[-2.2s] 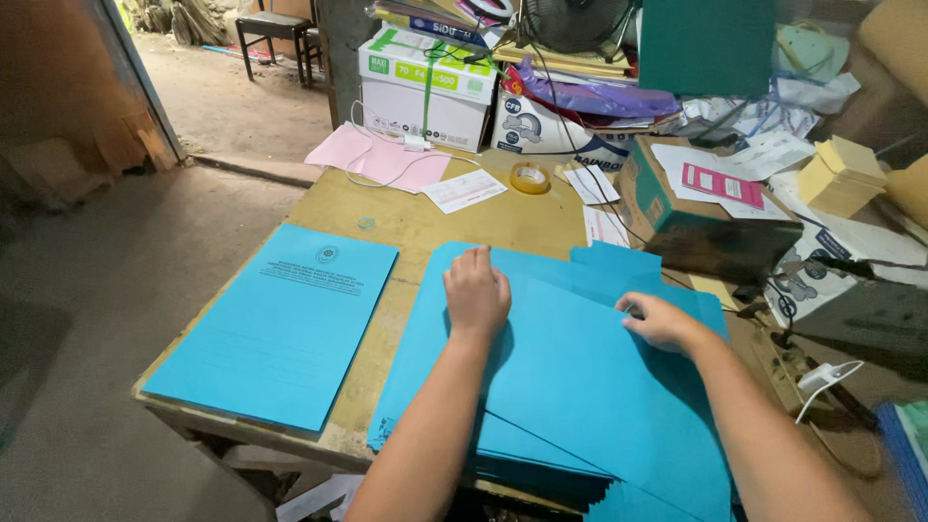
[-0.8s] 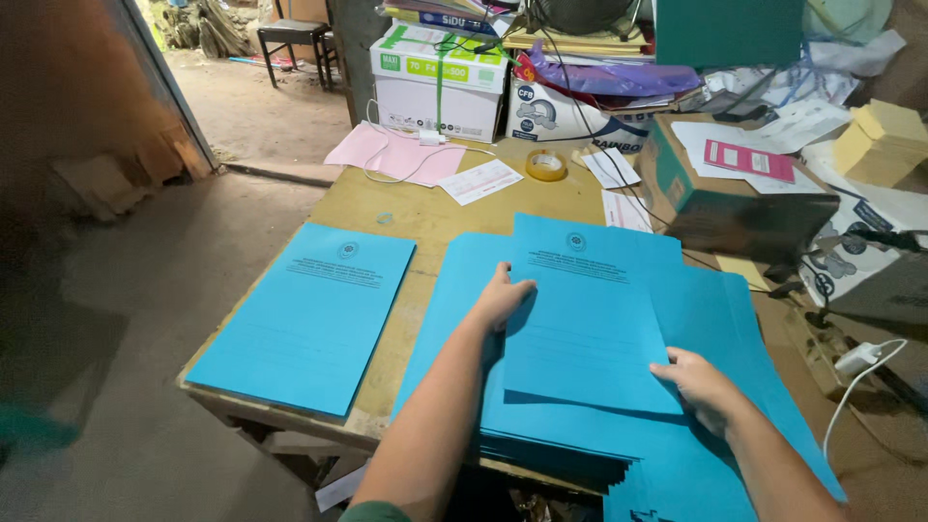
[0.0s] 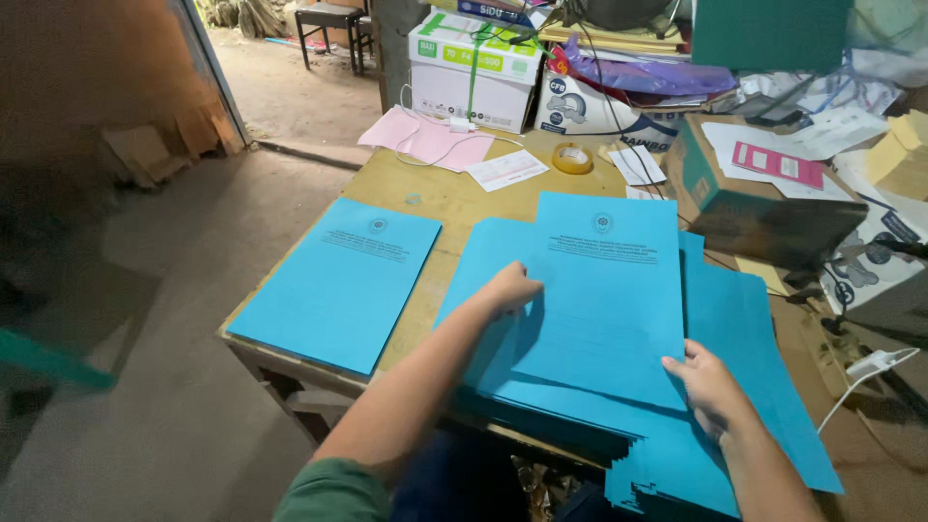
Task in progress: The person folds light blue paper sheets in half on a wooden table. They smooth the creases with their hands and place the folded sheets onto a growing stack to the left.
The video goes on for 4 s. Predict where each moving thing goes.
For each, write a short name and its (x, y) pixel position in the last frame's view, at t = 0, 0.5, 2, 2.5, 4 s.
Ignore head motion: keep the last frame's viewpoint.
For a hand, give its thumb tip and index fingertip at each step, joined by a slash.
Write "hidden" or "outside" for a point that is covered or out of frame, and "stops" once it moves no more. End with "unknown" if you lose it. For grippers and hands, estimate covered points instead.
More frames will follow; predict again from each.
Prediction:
light blue paper folder: (602, 297) (410, 246) (341, 284) (342, 284) (364, 281)
left hand: (542, 291)/(526, 282) (329, 263)/(321, 239) (251, 351)/(258, 316) (255, 353)/(260, 315) (557, 360)/(557, 333)
right hand: (667, 362)/(667, 343) (461, 312)/(468, 296) (360, 387)/(378, 349) (360, 379)/(372, 346) (712, 467)/(713, 426)

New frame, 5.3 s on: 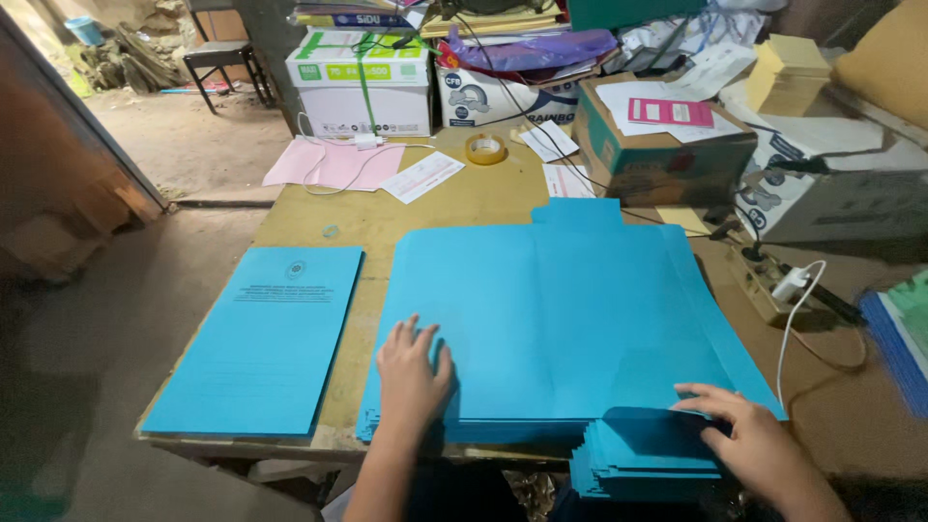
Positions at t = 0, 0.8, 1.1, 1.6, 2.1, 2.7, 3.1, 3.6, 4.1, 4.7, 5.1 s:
light blue paper folder: (558, 322) (555, 327) (553, 328) (545, 322) (545, 307) (541, 321) (539, 319) (539, 319) (537, 321) (509, 309) (487, 312)
left hand: (447, 349)/(437, 328) (372, 366)/(365, 371) (375, 376)/(379, 367) (374, 366)/(374, 369) (376, 348)/(378, 324) (603, 414)/(596, 396) (597, 389)/(590, 377) (584, 385)/(594, 357) (595, 401)/(597, 372) (594, 399)/(600, 375) (600, 373)/(608, 336)
right hand: (707, 429)/(668, 407) (697, 452)/(653, 428) (680, 431)/(656, 406) (620, 413)/(614, 387) (639, 398)/(612, 366) (610, 409)/(600, 399) (614, 408)/(603, 399) (619, 417)/(618, 387) (625, 399)/(641, 387) (689, 359)/(700, 330) (657, 370)/(654, 347)

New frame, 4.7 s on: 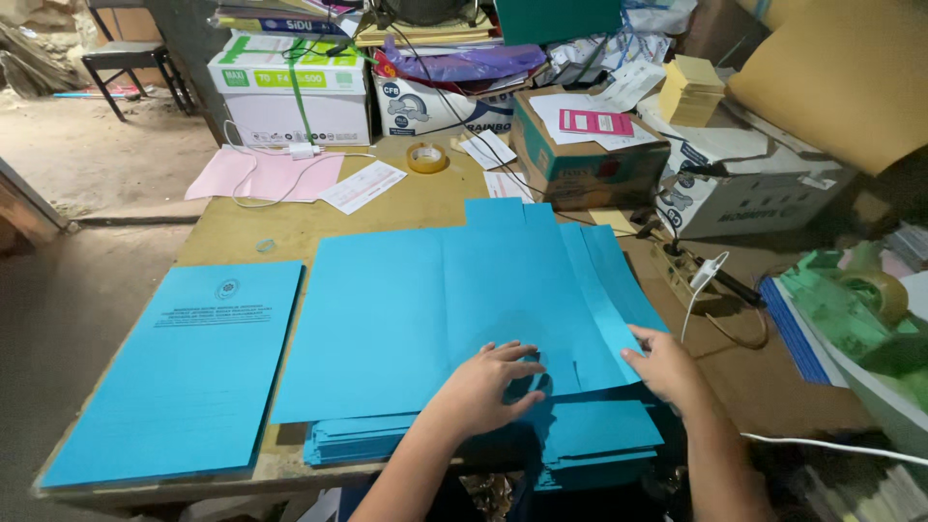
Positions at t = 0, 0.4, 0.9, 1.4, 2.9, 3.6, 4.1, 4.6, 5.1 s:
light blue paper folder: (457, 316) (434, 320) (431, 318) (434, 328) (434, 323) (436, 312) (486, 264) (473, 307) (473, 306)
left hand: (541, 396)/(545, 372) (546, 371)/(552, 335) (576, 358)/(563, 317) (569, 351)/(557, 315) (571, 345)/(560, 310) (555, 298)/(544, 265) (538, 375)/(578, 335) (576, 402)/(569, 352) (579, 392)/(574, 351)
right hand: (623, 351)/(632, 324) (597, 364)/(593, 342) (598, 381)/(585, 352) (569, 316)/(566, 291) (581, 362)/(586, 351) (566, 341)/(564, 310) (676, 337)/(654, 328) (580, 364)/(569, 357) (583, 340)/(578, 318)

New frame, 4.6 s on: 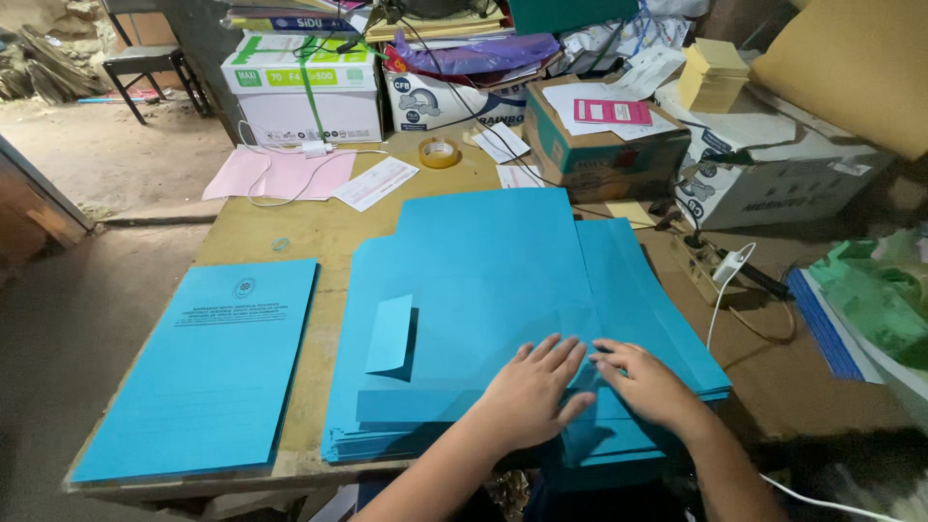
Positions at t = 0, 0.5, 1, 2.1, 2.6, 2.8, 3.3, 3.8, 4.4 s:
light blue paper folder: (486, 307) (486, 306) (485, 307) (493, 308) (499, 306) (502, 314) (505, 290) (511, 291) (490, 295)
left hand: (593, 404)/(584, 352) (596, 394)/(590, 351) (598, 392)/(590, 350) (482, 426)/(487, 394) (445, 455)/(404, 365) (395, 349)/(370, 303) (406, 302)/(383, 293) (468, 276)/(455, 249) (446, 266)/(424, 249)
right hand: (597, 364)/(586, 357) (599, 339)/(594, 316) (607, 365)/(603, 348) (630, 360)/(592, 331) (624, 349)/(605, 326) (616, 330)/(613, 341) (600, 295)/(610, 288) (586, 305)/(576, 278) (481, 260)/(501, 236)

